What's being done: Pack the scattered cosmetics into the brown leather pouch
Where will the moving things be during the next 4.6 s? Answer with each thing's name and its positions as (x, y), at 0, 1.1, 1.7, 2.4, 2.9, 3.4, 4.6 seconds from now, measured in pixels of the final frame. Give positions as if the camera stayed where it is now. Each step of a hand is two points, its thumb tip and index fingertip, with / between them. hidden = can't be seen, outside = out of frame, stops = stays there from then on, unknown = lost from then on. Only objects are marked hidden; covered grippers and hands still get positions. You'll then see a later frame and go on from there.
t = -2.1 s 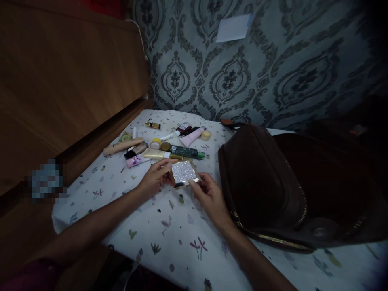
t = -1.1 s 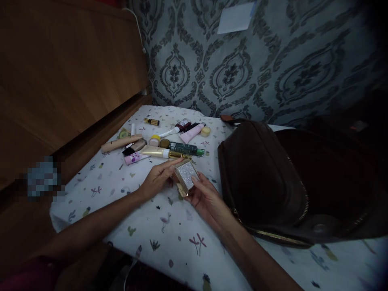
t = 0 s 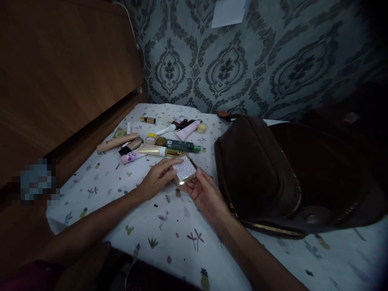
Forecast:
square gold compact with glitter lid: (184, 171) (183, 171) (207, 168) outside (308, 172) (263, 185) (306, 198)
left hand: (177, 171)/(183, 161) (184, 184)/(183, 167) (192, 175)/(189, 171) (372, 151)/(277, 166) (293, 150)/(268, 157) (264, 151)/(260, 134) unknown
right hand: (194, 168)/(190, 167) (193, 167)/(192, 177) (223, 185)/(246, 197) unknown

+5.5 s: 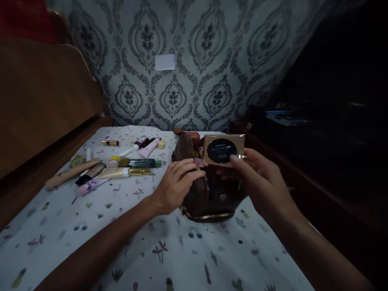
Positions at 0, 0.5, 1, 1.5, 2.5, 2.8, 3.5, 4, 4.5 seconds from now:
dark green bottle with green cap: (144, 163) (144, 163) (144, 163) (144, 163) (144, 163) (147, 165) (147, 169) (150, 183) (149, 174)
left hand: (190, 181)/(206, 174) (189, 181)/(205, 174) (190, 181)/(206, 174) (188, 181)/(207, 174) (184, 180)/(195, 165) (151, 158)/(143, 146) (144, 173)/(142, 168) (150, 179)/(149, 179) (150, 181)/(149, 172)
right hand: (227, 154)/(223, 154) (224, 161)/(222, 150) (207, 163)/(211, 155) (204, 164)/(210, 165) (218, 176)/(208, 177) (233, 208)/(224, 196) (225, 210)/(222, 196) (225, 211)/(223, 197) (251, 218)/(250, 203)

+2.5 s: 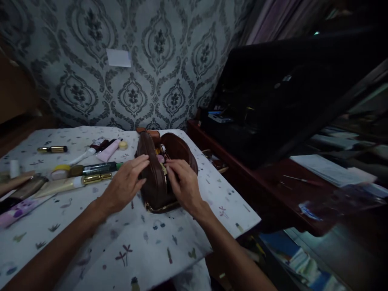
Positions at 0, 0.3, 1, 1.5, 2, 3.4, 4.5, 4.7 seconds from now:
dark green bottle with green cap: (101, 168) (105, 168) (106, 173) (109, 187) (108, 177) (109, 177) (90, 176) (98, 179)
left hand: (141, 176)/(149, 160) (109, 160)/(99, 148) (102, 177)/(100, 172) (107, 183)/(109, 183) (109, 185)/(108, 175) (106, 184)/(107, 176) (83, 169)/(97, 167) (94, 180)/(101, 166)
right hand: (169, 167)/(162, 169) (182, 191)/(173, 183) (177, 194)/(173, 183) (177, 195)/(173, 184) (196, 195)/(194, 184) (212, 160)/(216, 159) (103, 198)/(98, 191) (101, 200)/(98, 180)

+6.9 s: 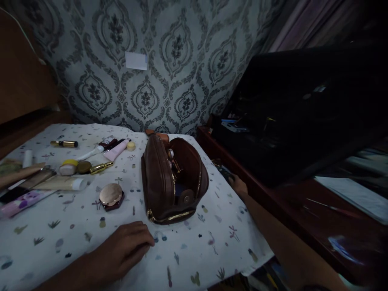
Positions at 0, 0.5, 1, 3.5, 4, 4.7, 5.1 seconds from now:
dark green bottle with green cap: (226, 173) (228, 174) (212, 179) (212, 179) (212, 179) hidden hidden
red jar with rose-gold lid: (112, 196) (112, 196) (110, 193) (122, 197) (120, 191) (120, 192) (116, 190)
left hand: (148, 243)/(153, 249) (147, 243)/(151, 252) (116, 193)/(119, 185) (117, 206)/(121, 184) (114, 197)/(116, 181) (111, 196)/(114, 182) (115, 202)/(114, 178)
right hand: (227, 177)/(230, 175) (228, 180)/(233, 178) (224, 174)/(223, 187) (130, 180)/(119, 185) (121, 182)/(118, 179) (122, 178)/(109, 190) (124, 178)/(110, 196)

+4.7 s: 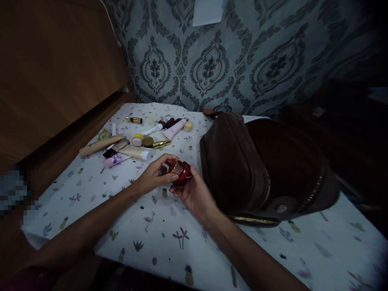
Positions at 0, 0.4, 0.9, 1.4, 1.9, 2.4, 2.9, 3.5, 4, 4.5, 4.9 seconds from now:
red jar with rose-gold lid: (179, 172) (175, 169) (175, 169) (175, 170) (175, 169) (176, 172) (172, 168) (175, 168) (175, 170) (179, 167) (179, 166)
left hand: (179, 176)/(178, 162) (182, 183)/(177, 159) (184, 185)/(175, 156) (182, 180)/(176, 162) (179, 177)/(176, 157) (185, 181)/(177, 157) (178, 172)/(175, 158) (177, 168)/(175, 161) (184, 181)/(175, 157) (180, 174)/(176, 155) (181, 181)/(178, 155)
right hand: (188, 160)/(173, 169) (190, 161)/(174, 175) (182, 166)/(180, 165) (181, 167)/(176, 166) (181, 167)/(176, 163) (182, 167)/(180, 163) (180, 168)/(178, 163) (179, 169)/(181, 160) (180, 167)/(179, 164) (183, 167)/(186, 157) (182, 166)/(182, 162)

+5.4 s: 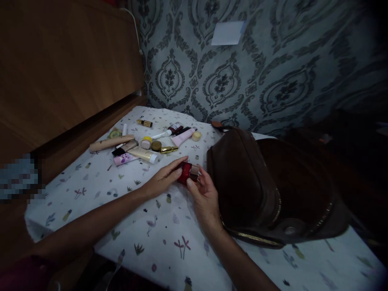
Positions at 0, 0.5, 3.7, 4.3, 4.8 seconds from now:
red jar with rose-gold lid: (189, 174) (177, 186) hidden hidden hidden
brown leather pouch: (272, 186) (272, 186) (278, 193) (281, 196) (284, 197)
left hand: (184, 170)/(189, 158) (179, 161)/(183, 173) (255, 222)/(283, 225) (254, 223)/(280, 226) (256, 228)/(284, 231)
right hand: (188, 177)/(196, 165) (172, 192)/(177, 173) unknown

